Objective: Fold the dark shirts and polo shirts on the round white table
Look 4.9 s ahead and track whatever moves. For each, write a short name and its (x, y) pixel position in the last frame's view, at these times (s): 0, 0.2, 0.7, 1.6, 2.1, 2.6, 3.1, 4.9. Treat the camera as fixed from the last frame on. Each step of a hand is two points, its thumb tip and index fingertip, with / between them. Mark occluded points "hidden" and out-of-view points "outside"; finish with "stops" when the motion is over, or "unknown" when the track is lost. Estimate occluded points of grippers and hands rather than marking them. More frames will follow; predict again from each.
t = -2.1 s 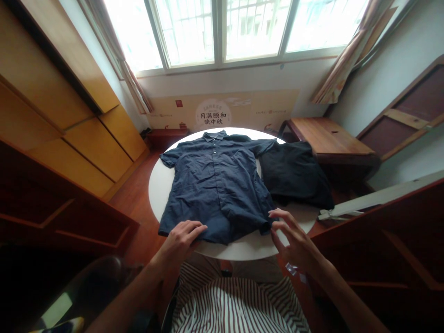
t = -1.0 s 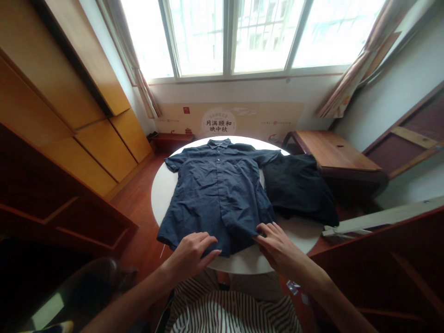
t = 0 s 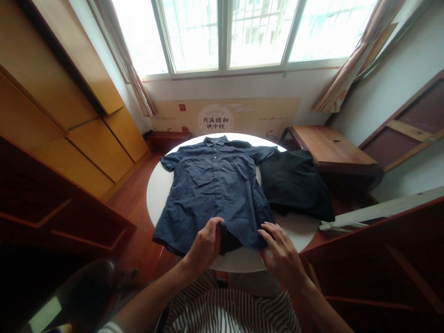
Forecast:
left hand: (217, 229)/(225, 223) (217, 234)/(224, 227) (158, 250)/(166, 237) (147, 236)/(146, 239) (150, 243)/(152, 235) (164, 249)/(176, 244) (175, 259)/(190, 255) unknown
right hand: (265, 243)/(257, 232) (274, 240)/(263, 228) (275, 242)/(269, 227) (294, 227)/(282, 215) (287, 240)/(284, 221) (306, 247)/(286, 233) (280, 253)/(254, 243) (183, 216)/(177, 202)

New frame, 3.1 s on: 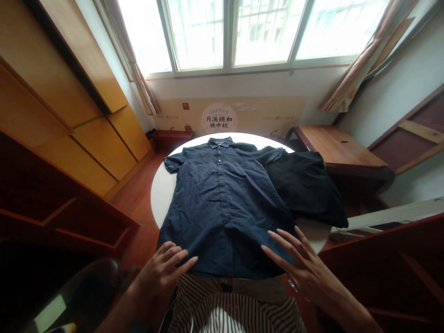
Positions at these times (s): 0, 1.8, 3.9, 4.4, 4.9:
right hand: (290, 259)/(263, 249) (187, 218)/(182, 202) (271, 153)/(280, 146) (251, 148)/(244, 139) (249, 151)/(249, 148)

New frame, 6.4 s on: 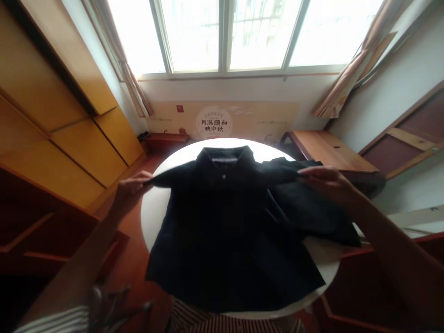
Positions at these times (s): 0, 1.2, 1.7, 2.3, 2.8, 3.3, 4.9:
navy short-sleeve button-up shirt: (225, 227) (227, 236) (209, 195) (208, 191) (209, 202) (207, 200) (210, 139)
right hand: (298, 179)/(295, 174) (263, 198)/(264, 193) (238, 166)/(241, 164) (227, 210)/(225, 202) (248, 238)/(231, 238) (239, 217)/(228, 214) (257, 116)/(258, 113)

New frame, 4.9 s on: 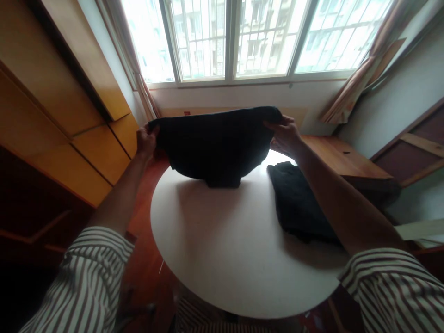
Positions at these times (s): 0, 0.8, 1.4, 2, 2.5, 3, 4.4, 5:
navy short-sleeve button-up shirt: (216, 144) (218, 210) (221, 208) (221, 205) (223, 206) (249, 206) (251, 215) (251, 217)
left hand: (161, 124)/(159, 127) (173, 186)/(177, 185) (186, 171)/(187, 171) (178, 197)/(169, 191) (180, 194)/(183, 192) (286, 243)/(285, 206) (243, 224)/(245, 218) (234, 252)/(240, 230)
right hand: (261, 123)/(262, 120) (259, 185)/(256, 181) (265, 176)/(262, 176) (213, 248)/(207, 223) (217, 210)/(212, 211) unknown

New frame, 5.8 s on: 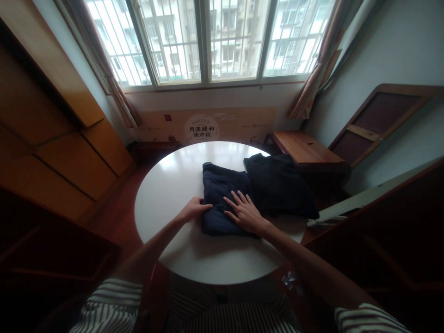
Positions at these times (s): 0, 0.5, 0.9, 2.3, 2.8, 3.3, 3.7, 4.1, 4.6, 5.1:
navy short-sleeve button-up shirt: (228, 199) (213, 210) (215, 206) (286, 183) (284, 185) (278, 176) stops
left hand: (215, 207)/(212, 207) (198, 221)/(195, 213) (202, 225)/(199, 207) (266, 186)/(253, 181) (266, 184)/(254, 184) (258, 182)/(248, 176) (208, 196)/(209, 188) (207, 210)/(205, 186) (206, 210)/(204, 186) unknown
right hand: (224, 213)/(223, 198) (222, 184)/(228, 186) (219, 179)/(217, 171) (285, 155)/(290, 153) (284, 176)/(289, 178) (279, 166)/(290, 160) (225, 191)/(221, 185) (219, 209)/(220, 185) stops

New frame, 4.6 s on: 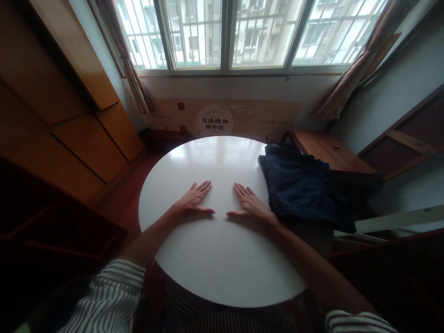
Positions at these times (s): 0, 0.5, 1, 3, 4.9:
navy short-sleeve button-up shirt: (302, 186) (302, 186) (302, 186) (261, 202) (189, 185)
right hand: (228, 213)/(232, 186) (227, 213)/(232, 186) (227, 213)/(232, 187) (207, 219)/(206, 222) unknown

